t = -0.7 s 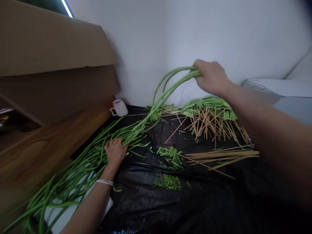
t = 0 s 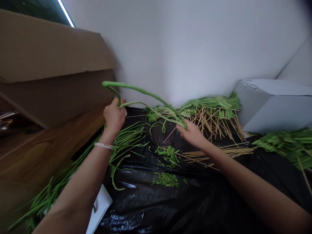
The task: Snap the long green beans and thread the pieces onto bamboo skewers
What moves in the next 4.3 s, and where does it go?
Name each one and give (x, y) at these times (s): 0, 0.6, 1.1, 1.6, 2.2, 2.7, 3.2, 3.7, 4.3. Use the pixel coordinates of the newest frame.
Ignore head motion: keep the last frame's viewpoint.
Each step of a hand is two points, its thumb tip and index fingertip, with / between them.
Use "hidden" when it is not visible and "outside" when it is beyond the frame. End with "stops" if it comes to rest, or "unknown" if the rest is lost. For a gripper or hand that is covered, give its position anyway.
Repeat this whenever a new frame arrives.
bunch of long green beans: (149, 99) (156, 137) (170, 125) (174, 129) (174, 133) (168, 134) (175, 130) (169, 132) (171, 135)
right hand: (178, 127)/(179, 129) (174, 136)/(174, 137) (174, 135)/(169, 134) (174, 142)/(169, 138) (171, 145)/(169, 146) (168, 151)/(165, 150) (170, 145)/(169, 144) (168, 149)/(168, 148) (172, 144)/(171, 144)

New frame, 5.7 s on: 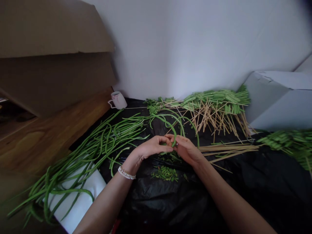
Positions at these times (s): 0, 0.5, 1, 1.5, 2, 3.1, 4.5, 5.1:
bunch of long green beans: (171, 128) (176, 123) (177, 124) (172, 124) (169, 127) (177, 124) (180, 125) (177, 127)
left hand: (175, 150)/(171, 150) (173, 149)/(171, 151) (163, 135)/(162, 138) (164, 134)/(165, 138) (173, 146)/(171, 149) (156, 131)/(156, 133) (165, 135)/(162, 140) (173, 145)/(169, 149)
right hand: (175, 139)/(172, 142) (175, 136)/(174, 136) (173, 137)/(171, 137) (172, 138)/(170, 135) (171, 136)/(169, 139) (170, 140)/(171, 140) (172, 139)/(172, 138) (171, 144)/(170, 143)

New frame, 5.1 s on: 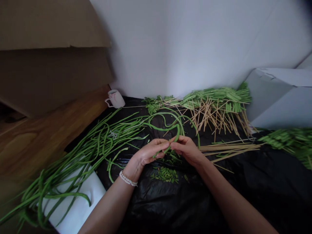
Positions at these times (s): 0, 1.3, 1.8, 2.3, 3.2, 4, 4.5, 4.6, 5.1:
bunch of long green beans: (177, 127) (167, 133) (162, 137) (161, 139) (162, 131) (165, 127) (163, 127) (164, 128) (162, 131)
left hand: (173, 146)/(169, 150) (157, 129)/(156, 134) (174, 152)/(173, 153) (176, 158)/(173, 157) (174, 152)/(169, 154) (174, 144)/(171, 148) (158, 133)/(159, 135) (161, 134)/(164, 136) (170, 146)/(173, 147)
right hand: (171, 145)/(170, 144) (172, 139)/(173, 141) (173, 139)/(172, 147) (171, 142)/(175, 149) (171, 143)/(171, 145) (171, 138)/(174, 141) (171, 139)/(170, 140) (170, 140)/(168, 141) (173, 136)/(170, 144)

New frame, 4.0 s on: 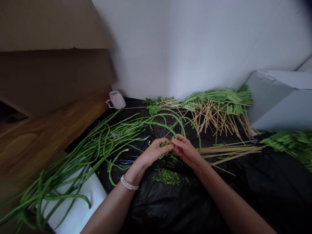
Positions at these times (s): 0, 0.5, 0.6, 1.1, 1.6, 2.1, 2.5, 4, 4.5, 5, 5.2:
bunch of long green beans: (167, 128) (165, 128) (165, 130) (163, 132) (177, 126) (180, 125) (186, 130) (181, 123) (187, 129) (189, 128) (184, 129)
left hand: (176, 146)/(172, 150) (160, 134)/(160, 137) (163, 136)/(165, 137) (172, 147)/(174, 149) (174, 150)/(176, 159) (176, 153)/(172, 155) (162, 134)/(159, 139) (172, 146)/(172, 144) (166, 135)/(164, 141) (163, 138)/(165, 144) (172, 146)/(172, 151)
right hand: (172, 140)/(175, 142) (173, 140)/(171, 142) (172, 142)/(169, 142) (174, 138)/(172, 145) (177, 138)/(177, 142) (179, 136)/(179, 138) (176, 139)/(174, 137) (177, 137)/(177, 136) (176, 140)/(176, 139) (181, 137)/(181, 138) (173, 146)/(173, 145)

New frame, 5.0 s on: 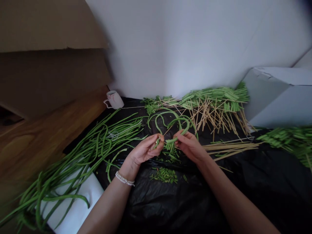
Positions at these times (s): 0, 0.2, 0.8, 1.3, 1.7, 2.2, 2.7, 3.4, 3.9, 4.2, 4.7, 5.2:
bunch of long green beans: (185, 126) (180, 128) (167, 134) (178, 124) (189, 129) (189, 128) (179, 129) (187, 128) (185, 132) (190, 131) (179, 126) (177, 128)
left hand: (159, 137)/(161, 142) (168, 145)/(169, 149) (173, 160)/(170, 159) (175, 152)/(172, 156) (160, 134)/(158, 141) (152, 132)/(147, 140) (172, 151)/(170, 153) (169, 141)/(168, 145) (163, 139)/(159, 146) (160, 138)/(157, 145) (173, 154)/(169, 153) (175, 152)/(173, 160)
right hand: (177, 135)/(177, 136) (169, 144)/(169, 143) (170, 138)/(169, 141) (172, 136)/(175, 139) (172, 137)/(173, 139) (177, 137)/(180, 140) (174, 137)/(175, 140) (174, 135)/(177, 137) (174, 142)/(178, 143) (180, 141)/(185, 142) (176, 135)/(178, 140) (172, 138)/(175, 140)

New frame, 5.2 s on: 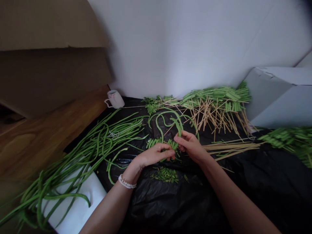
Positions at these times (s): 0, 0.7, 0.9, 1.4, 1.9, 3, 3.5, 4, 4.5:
bunch of long green beans: (178, 127) (189, 133) (190, 133) (191, 134) (168, 130) (159, 127) (162, 128) (178, 129) (179, 131)
left hand: (176, 152)/(174, 160) (163, 133)/(161, 139) (164, 133)/(162, 141) (164, 134)/(159, 141) (172, 142)/(170, 147) (168, 136)/(166, 141) (170, 139)/(167, 142) (175, 151)/(174, 151) (174, 146)/(171, 151)
right hand: (174, 138)/(176, 140) (170, 141)/(173, 141) (173, 141)/(177, 142) (177, 144)/(182, 146) (172, 140)/(170, 139) (167, 145)/(169, 149) (178, 137)/(184, 144) (172, 138)/(175, 143) (170, 139)/(174, 141)

